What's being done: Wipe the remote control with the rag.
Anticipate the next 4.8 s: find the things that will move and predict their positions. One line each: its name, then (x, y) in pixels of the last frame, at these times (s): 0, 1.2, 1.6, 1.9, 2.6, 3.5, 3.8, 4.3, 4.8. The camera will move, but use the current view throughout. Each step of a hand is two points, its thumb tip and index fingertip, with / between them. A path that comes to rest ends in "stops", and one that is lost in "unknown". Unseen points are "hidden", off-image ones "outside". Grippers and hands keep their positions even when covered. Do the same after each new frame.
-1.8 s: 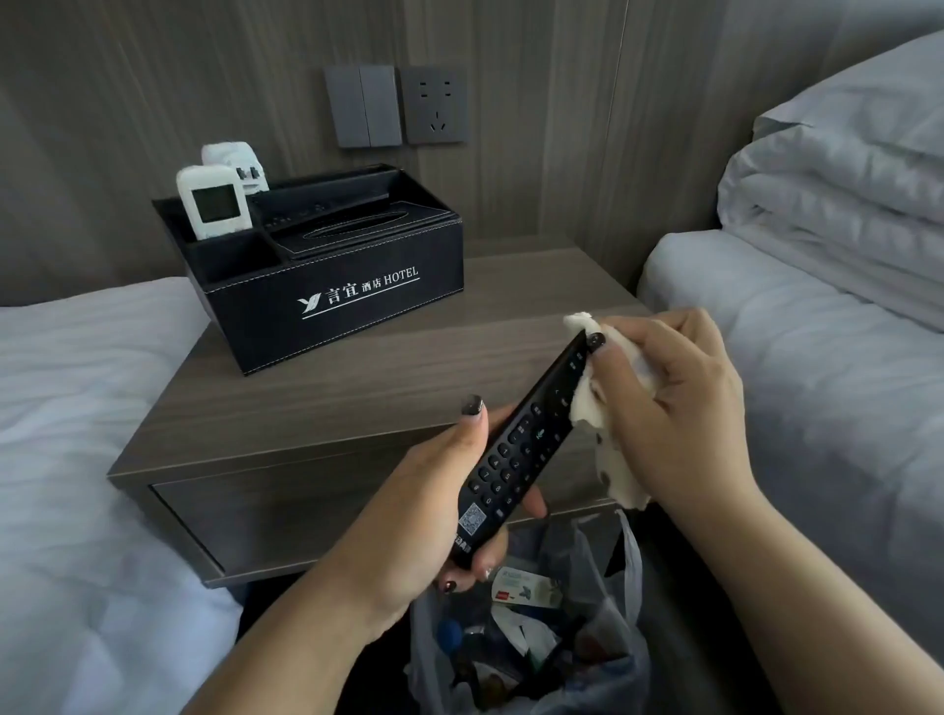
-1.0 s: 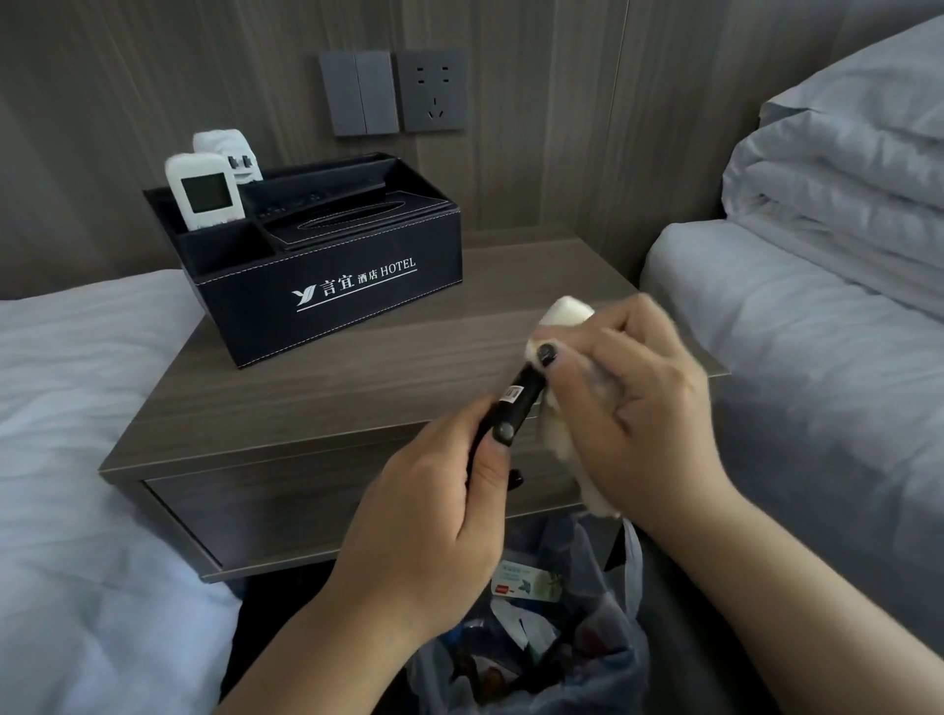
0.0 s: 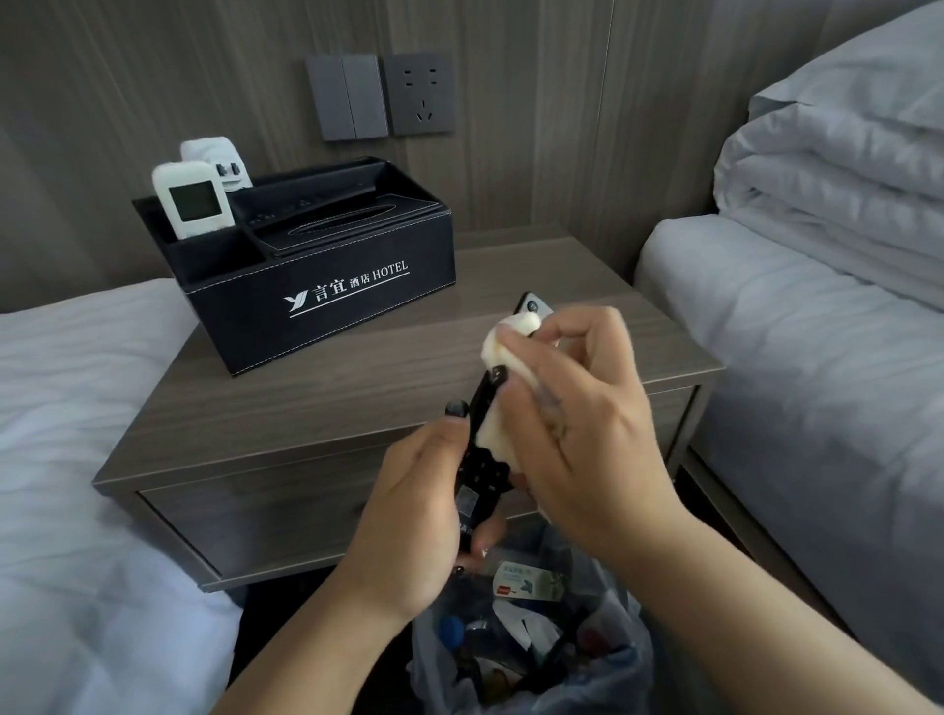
black TV remote control: (490, 413) (481, 412) (490, 415) (475, 408) (451, 352) (412, 345) (400, 354) (518, 397) (447, 381)
cream spotted rag: (506, 383) (580, 363) (565, 336) (493, 389) (469, 418) (430, 454) (463, 453) (585, 351) (495, 374)
left hand: (487, 398)/(522, 481) (440, 400)/(511, 500) (456, 403)/(530, 458) (463, 387)/(521, 440) (416, 383)/(497, 371) (375, 368)/(456, 365) (363, 360)/(433, 346) (482, 411)/(533, 382) (422, 385)/(487, 430)
right hand: (519, 366)/(507, 337) (583, 315)/(575, 278) (565, 336)/(561, 306) (509, 385)/(496, 344) (472, 416)/(456, 377) (439, 458)/(407, 422) (468, 443)/(445, 408) (596, 280)/(583, 259) (507, 347)/(505, 303)

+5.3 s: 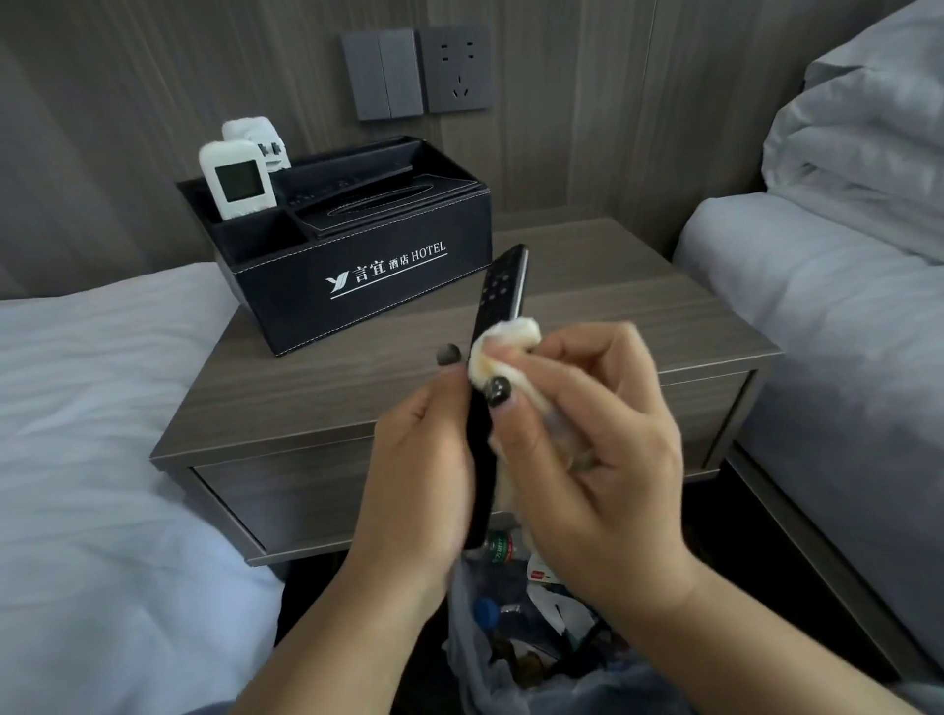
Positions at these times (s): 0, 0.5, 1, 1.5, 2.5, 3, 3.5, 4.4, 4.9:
black TV remote control: (481, 401) (376, 395) (370, 390) (457, 364) (553, 430) (497, 409) (442, 389) (595, 249) (555, 289)
cream spotted rag: (516, 376) (427, 485) (464, 458) (482, 444) (641, 402) (502, 495) (548, 561) (702, 459) (594, 484)
left hand: (486, 351)/(535, 385) (356, 330)/(423, 348) (366, 318)/(413, 343) (460, 348)/(542, 323) (574, 420)/(578, 425) unknown
right hand: (511, 385)/(501, 341) (443, 497)/(418, 453) (478, 433)/(468, 385) (495, 387)/(472, 339) (628, 266)/(617, 274) (476, 352)/(441, 381) (518, 413)/(476, 394) (699, 346)/(720, 391) (580, 367)/(574, 402)

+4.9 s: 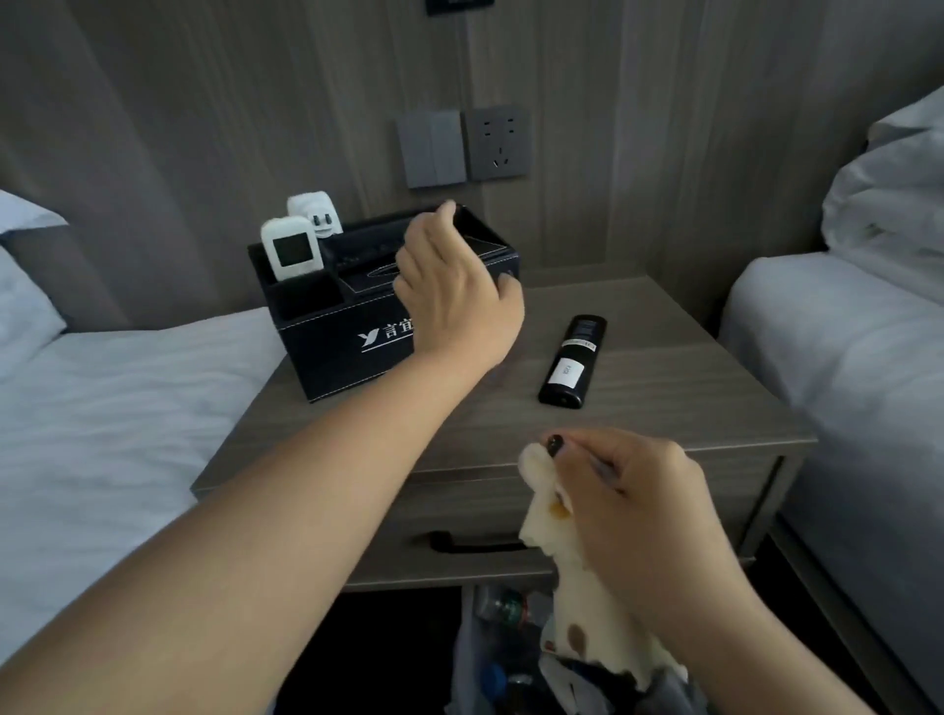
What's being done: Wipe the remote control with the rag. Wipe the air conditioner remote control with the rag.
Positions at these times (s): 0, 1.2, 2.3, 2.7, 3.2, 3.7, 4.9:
cream spotted rag: (578, 568) (576, 566) (473, 560) (479, 553) (530, 470) (569, 484) (667, 521)
white air conditioner remote: (293, 252) (258, 249) (440, 462) (462, 484) (501, 530) (514, 464) (523, 523)
left hand: (502, 273)/(450, 208) (217, 217)/(230, 237) (403, 387)/(467, 406) (440, 393)/(497, 436) (497, 412)/(538, 479) (528, 482)/(530, 470) (523, 562)/(567, 494)
right hand: (573, 444)/(567, 478) (559, 455)/(533, 482) (473, 485)/(441, 472) (477, 506)/(456, 470) (554, 413)/(540, 380) (563, 405)/(539, 412) (624, 431)/(609, 422)

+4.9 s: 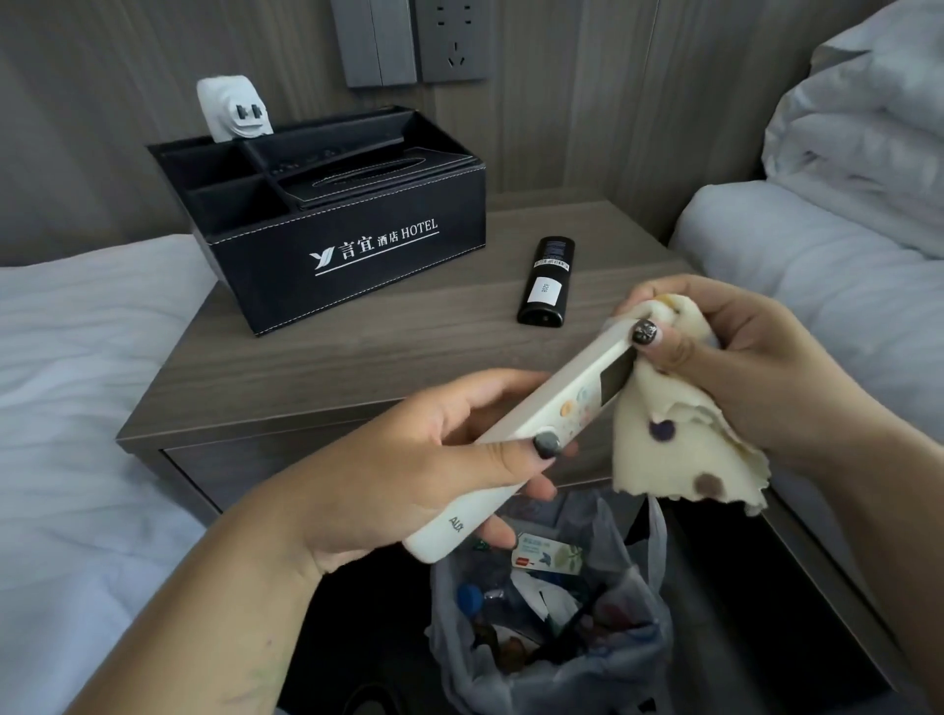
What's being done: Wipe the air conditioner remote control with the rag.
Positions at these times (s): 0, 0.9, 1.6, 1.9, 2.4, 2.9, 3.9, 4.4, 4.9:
cream spotted rag: (681, 417) (586, 409) (484, 485) (483, 488) (485, 481) (482, 449) (560, 360) (382, 469) (529, 295)
white air conditioner remote: (534, 435) (528, 402) (477, 345) (438, 344) (430, 325) (465, 351) (509, 374) (321, 331) (492, 384)
left hand: (548, 469)/(581, 400) (608, 455)/(596, 374) (456, 310)/(503, 323) (413, 309)/(465, 304) (393, 322)/(448, 291) (458, 301)/(549, 329) (519, 356)/(550, 319) (295, 273)/(359, 247) (483, 324)/(551, 322)
right hand: (637, 331)/(617, 326) (576, 356)/(569, 309) (477, 461)/(442, 444) (482, 463)/(453, 443) (532, 363)/(506, 366) (490, 376)/(482, 343) (537, 239)/(546, 300) (398, 394)/(374, 361) (554, 212)/(526, 202)

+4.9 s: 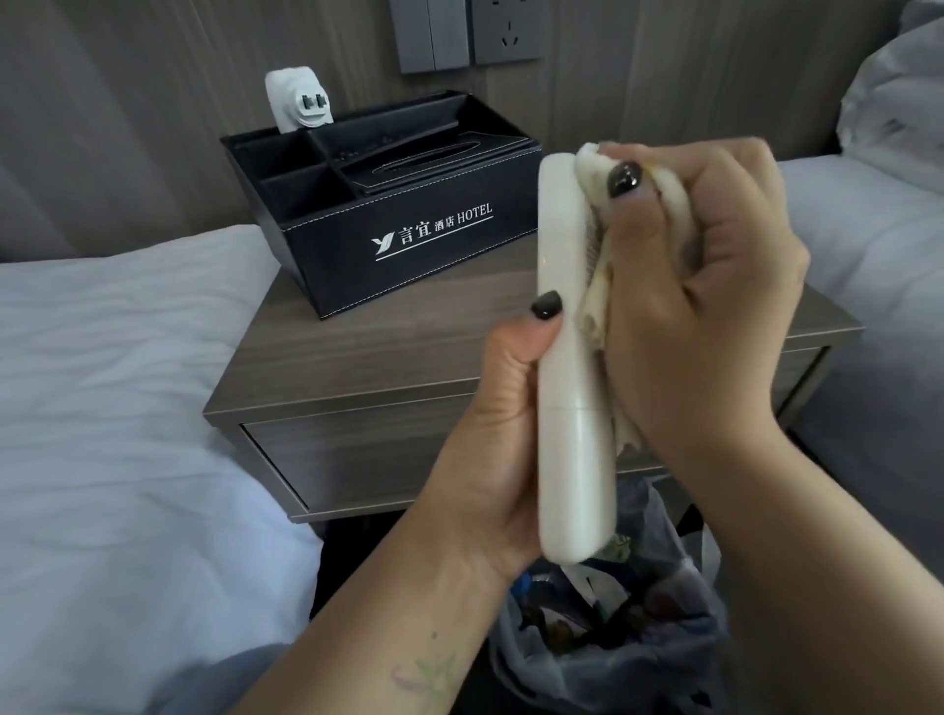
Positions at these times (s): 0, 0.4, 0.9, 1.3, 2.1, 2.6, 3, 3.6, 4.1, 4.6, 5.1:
cream spotted rag: (608, 273) (500, 442) (551, 402) (562, 432) (628, 451) (629, 386) (656, 359) (660, 364) (684, 323) (651, 327) (606, 413)
white air conditioner remote: (572, 361) (440, 323) (453, 309) (507, 308) (537, 320) (610, 353) (630, 364) (634, 397) (645, 384) (619, 366) (580, 335)
left hand: (569, 300)/(632, 300) (441, 263)/(492, 268) (394, 274)/(485, 257) (461, 275)/(552, 272) (494, 280)/(572, 267) (587, 325)/(667, 327) (604, 324)/(688, 362) (617, 337)/(697, 408) (611, 329)/(699, 364) (581, 327)/(670, 346) (540, 289)/(620, 305)
right hand: (638, 186)/(609, 176) (499, 390)/(472, 359) (549, 389)/(528, 359) (547, 394)/(522, 369) (604, 379)/(579, 355) (628, 348)/(615, 314) (689, 256)/(680, 241) (680, 269)/(658, 261) (708, 231)/(705, 215) (638, 286)/(637, 264) (590, 375)/(581, 348)

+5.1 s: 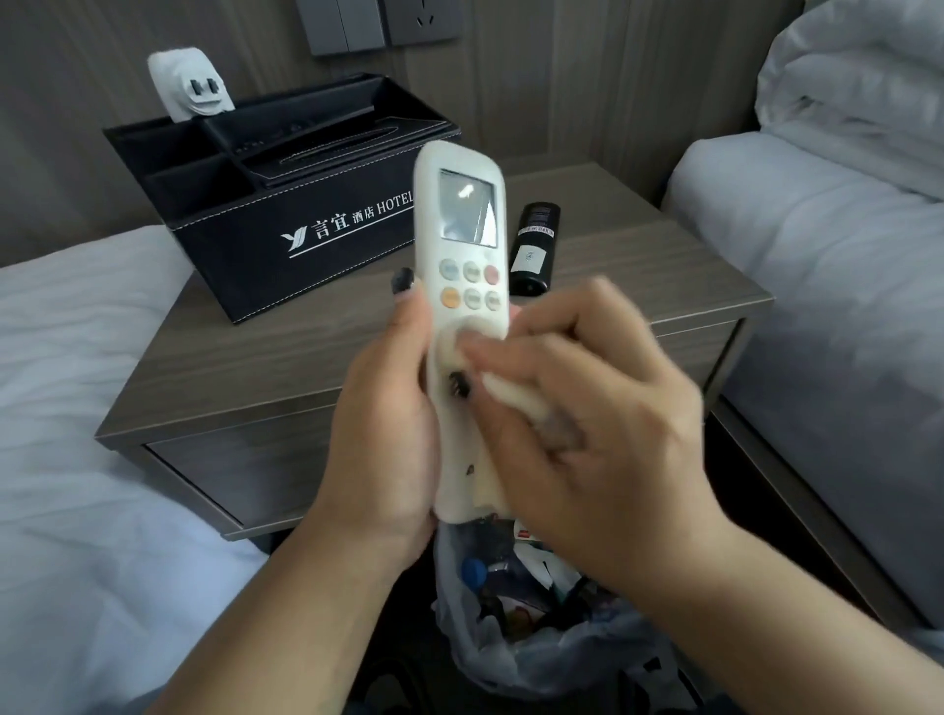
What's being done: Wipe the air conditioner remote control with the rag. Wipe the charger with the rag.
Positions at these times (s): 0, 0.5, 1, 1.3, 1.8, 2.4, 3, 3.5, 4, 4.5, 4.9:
cream spotted rag: (509, 405) (585, 298) (499, 441) (502, 412) (539, 444) (647, 369) (541, 390) (467, 370) (483, 377) (533, 352) (503, 384)
white air conditioner remote: (465, 327) (525, 371) (421, 340) (445, 345) (344, 294) (492, 201) (464, 239) stops
white plug-in charger: (190, 84) (190, 84) (190, 84) (190, 84) (190, 84) (190, 84) (190, 84) (200, 84) outside (381, 255) (425, 293)
left hand: (429, 280)/(522, 292) (484, 321)/(594, 355) (376, 287)/(463, 282) (409, 290)/(503, 299) (319, 243)/(369, 245) (494, 214)/(457, 224) (336, 71)/(322, 8) (238, 117)/(168, 41) outside (367, 228)/(419, 241) (442, 289)/(482, 281)
right hand: (491, 367)/(480, 340) (609, 204)/(600, 203) (477, 376)/(469, 353) (465, 371)/(457, 356) (499, 366)/(486, 358) (611, 275)/(608, 281) (506, 324)/(493, 328) (441, 327)/(433, 326) (464, 329)/(450, 322) (533, 242)/(520, 232) (477, 297)/(479, 297)

